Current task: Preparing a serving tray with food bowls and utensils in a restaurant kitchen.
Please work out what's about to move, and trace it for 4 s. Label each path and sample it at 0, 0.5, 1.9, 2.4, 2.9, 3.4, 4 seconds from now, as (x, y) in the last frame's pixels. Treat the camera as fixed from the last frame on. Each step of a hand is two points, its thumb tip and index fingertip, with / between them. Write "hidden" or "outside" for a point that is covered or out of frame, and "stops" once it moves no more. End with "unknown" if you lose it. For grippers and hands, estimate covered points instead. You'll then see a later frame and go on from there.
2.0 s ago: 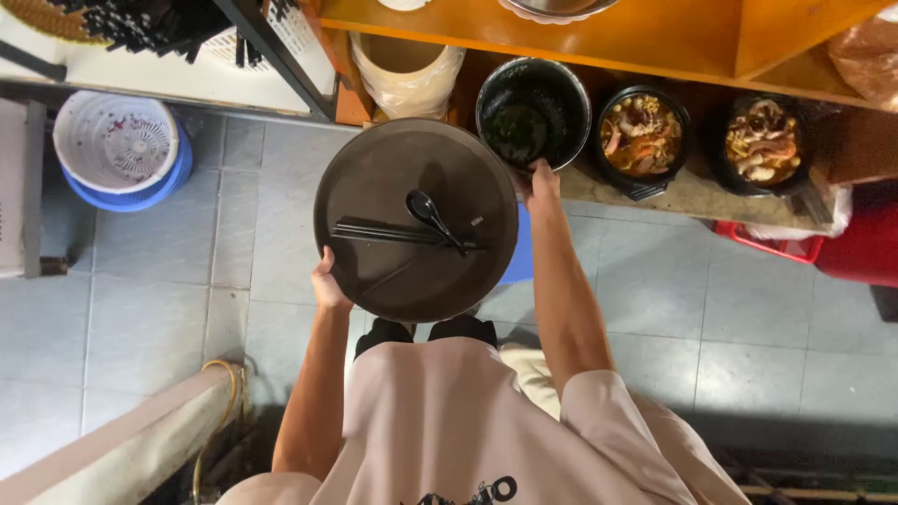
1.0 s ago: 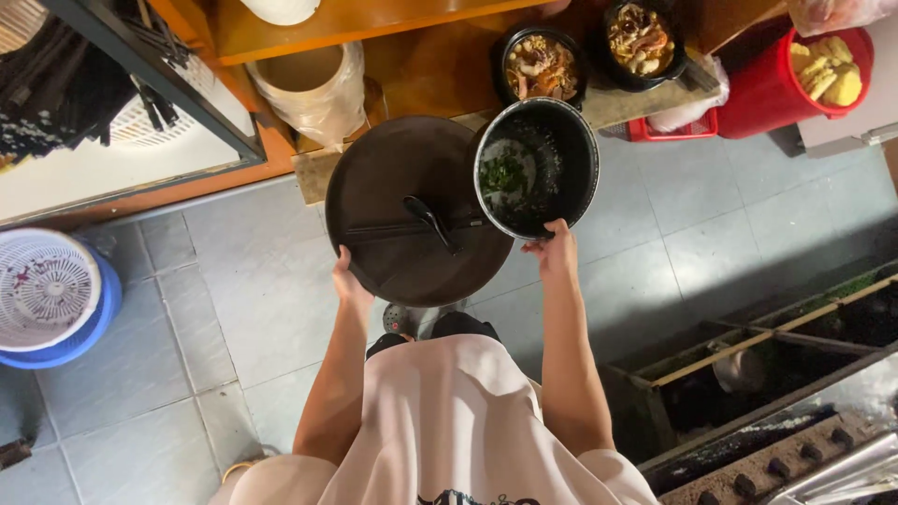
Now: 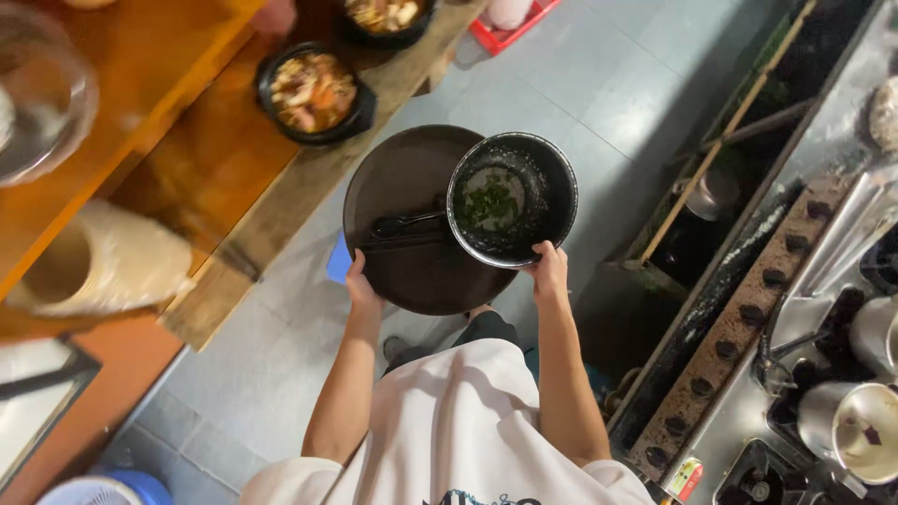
round brown serving tray: (435, 220) (543, 153) (708, 163) (695, 172) (703, 153) stops
black metal pot with silver rim: (512, 201) (617, 155) (738, 149) (747, 147) (747, 136) (706, 77) (679, 4)
black soup spoons: (404, 223) (538, 132) hidden hidden hidden hidden (831, 37)
black chopsticks: (407, 243) hidden hidden hidden hidden outside outside
chopped green herbs: (490, 202) (605, 149) (727, 142) (735, 141) (732, 132) (695, 78) (651, 2)
left hand: (358, 248)/(373, 235) (482, 156)/(501, 151) (661, 134)/(673, 147) (654, 140)/(658, 142) (662, 120)/(646, 119) (664, 78)/(666, 52) (640, 27)/outside
right hand: (539, 244)/(530, 240) (645, 199)/(637, 201) (725, 185)/(712, 184) (733, 182)/(720, 179) (735, 172)/(723, 168) (725, 111)/(724, 120) (641, 31)/outside

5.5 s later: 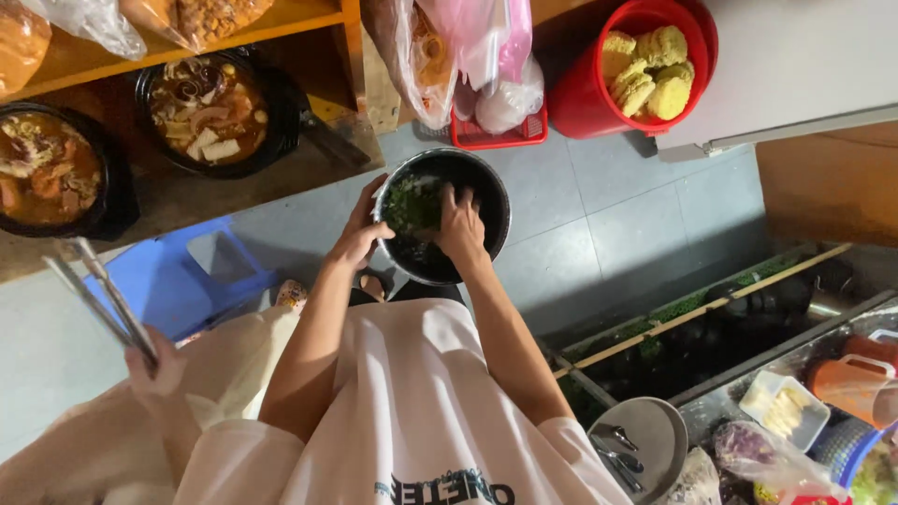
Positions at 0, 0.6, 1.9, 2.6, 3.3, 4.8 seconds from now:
black metal pot with silver rim: (442, 216) (342, 221) (145, 246) (100, 267) (77, 282) (20, 272)
chopped green herbs: (414, 206) (305, 231) (128, 103) (98, 108) stops
left hand: (387, 237)/(386, 179) (297, 260)/(278, 207) (131, 307)/(91, 273) (88, 329)/(39, 296) (32, 341)/outside outside
right hand: (420, 234)/(449, 181) (328, 218)/(306, 198) (151, 96)/(146, 87) (146, 106)/(133, 91) (71, 285)/(46, 261) (87, 262)/(83, 243)

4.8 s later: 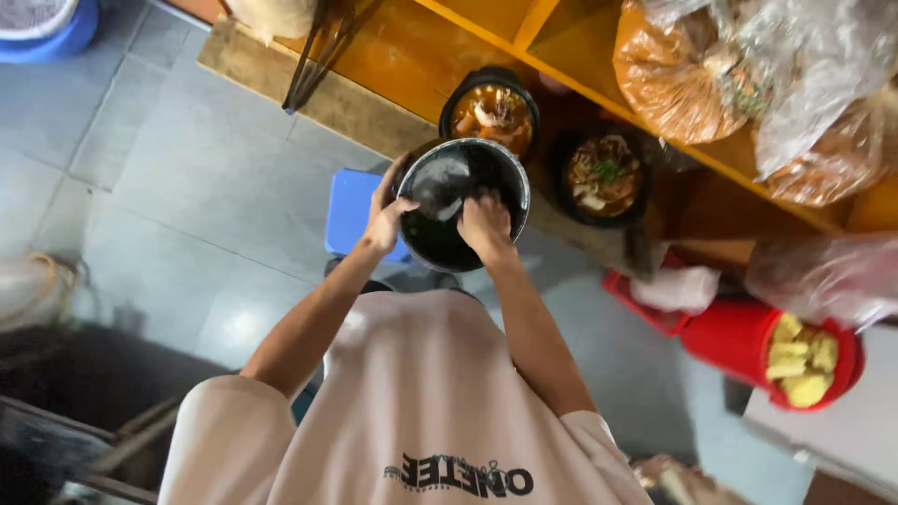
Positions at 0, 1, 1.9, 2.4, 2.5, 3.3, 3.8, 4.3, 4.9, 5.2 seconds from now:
black metal pot with silver rim: (462, 205) (417, 188) (403, 135) (405, 134) (404, 134) (401, 133) (364, 142) (216, 156) (108, 169) (118, 160)
left hand: (412, 207)/(409, 154) (368, 193)/(369, 136) (369, 155)/(340, 115) (368, 154)/(339, 116) (368, 151)/(338, 115) (364, 155)/(333, 119) (324, 157)/(303, 117) (158, 182)/(148, 121) (71, 215)/(29, 160) (87, 203)/(39, 151)
right hand: (460, 214)/(469, 200) (378, 197)/(385, 185) (501, 89)/(504, 76) (502, 106)/(512, 95) (511, 108)/(518, 95) (496, 127)/(502, 111) (413, 129)/(408, 107) (245, 178)/(242, 139) (176, 218)/(173, 220) (185, 181)/(193, 163)

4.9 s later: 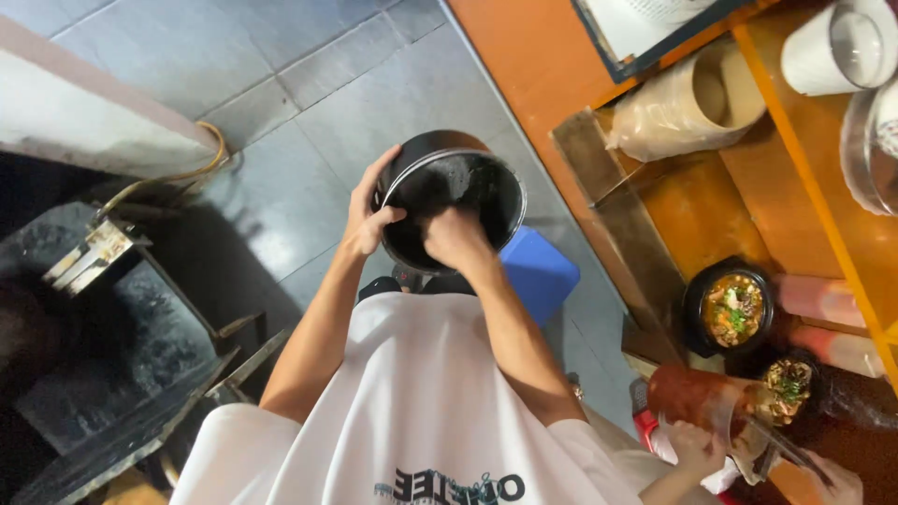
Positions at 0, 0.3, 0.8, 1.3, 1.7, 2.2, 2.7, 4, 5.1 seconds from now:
black metal pot with silver rim: (450, 203) (464, 204) (505, 206) (518, 220) (501, 232) (466, 201) (419, 120) (390, 120) (390, 131)
left hand: (397, 220)/(396, 150) (419, 223)/(412, 153) (457, 232)/(442, 161) (470, 252)/(448, 179) (455, 264)/(432, 193) (423, 238)/(392, 170) (366, 141)/(355, 67) (342, 133)/(344, 61) (343, 136)/(347, 73)
right hand: (428, 235)/(421, 231) (458, 212)/(473, 202) (482, 226)/(486, 211) (488, 242)/(476, 224) (477, 246)/(471, 224) (443, 226)/(464, 188) (389, 157)/(422, 136) (392, 162)/(394, 157) (363, 163)/(363, 171)

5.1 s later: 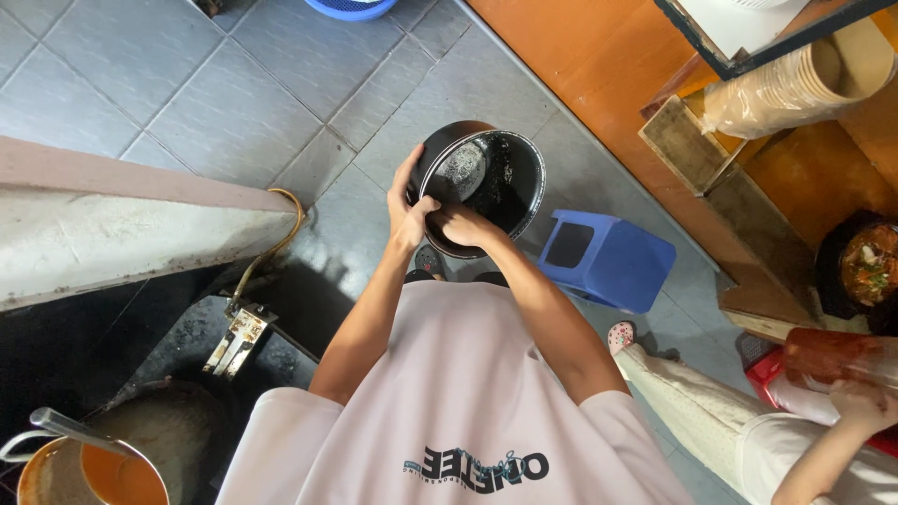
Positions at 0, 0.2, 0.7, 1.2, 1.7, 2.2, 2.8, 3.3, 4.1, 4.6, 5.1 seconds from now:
black metal pot with silver rim: (476, 189) (484, 194) (543, 239) (589, 261) (619, 238) (654, 249) (736, 247) (772, 260) (721, 238) (706, 268) (711, 271)
left hand: (434, 207)/(422, 147) (439, 210)/(430, 149) (498, 245)/(501, 188) (553, 280)/(532, 230) (576, 257)/(558, 208) (612, 251)/(611, 201) (693, 254)/(687, 203) (734, 253)/(730, 203) (673, 268)/(654, 204) (673, 314)/(638, 255) (681, 316)/(639, 263)
right hand: (434, 213)/(432, 218) (444, 206)/(434, 207) (494, 232)/(487, 246) (541, 258)/(538, 263) (573, 238)/(564, 244) (605, 235)/(594, 230) (713, 234)/(692, 226) (733, 240)/(713, 236) (676, 232)/(675, 217) (651, 293)/(637, 284) (661, 292)/(646, 273)

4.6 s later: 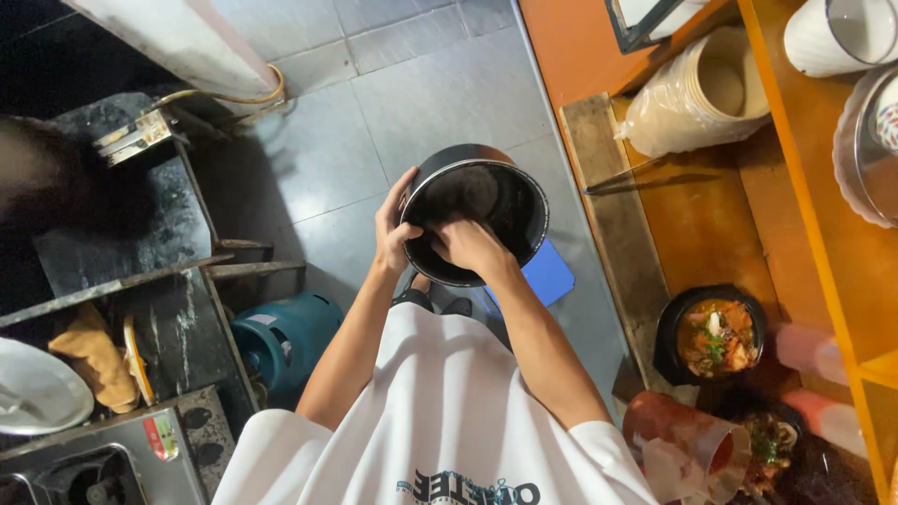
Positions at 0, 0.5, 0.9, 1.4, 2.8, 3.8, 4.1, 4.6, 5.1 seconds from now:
black metal pot with silver rim: (471, 216) (478, 224) (499, 222) (530, 235) (561, 214) (628, 305) (659, 319) (647, 314) (642, 316)
left hand: (414, 238)/(416, 171) (423, 247)/(416, 181) (441, 244)/(439, 176) (471, 231)/(490, 171) (505, 202)/(533, 145) (591, 278)/(627, 238) (625, 300)/(648, 257) (608, 305)/(619, 258) (603, 306)/(613, 259)
right hand: (433, 238)/(426, 224) (447, 247)/(445, 224) (491, 237)/(504, 221) (502, 239)/(528, 227) (512, 236)/(505, 212) (589, 303)/(593, 300) (701, 363)/(701, 367) (733, 359)/(744, 364) (699, 368)/(709, 368)

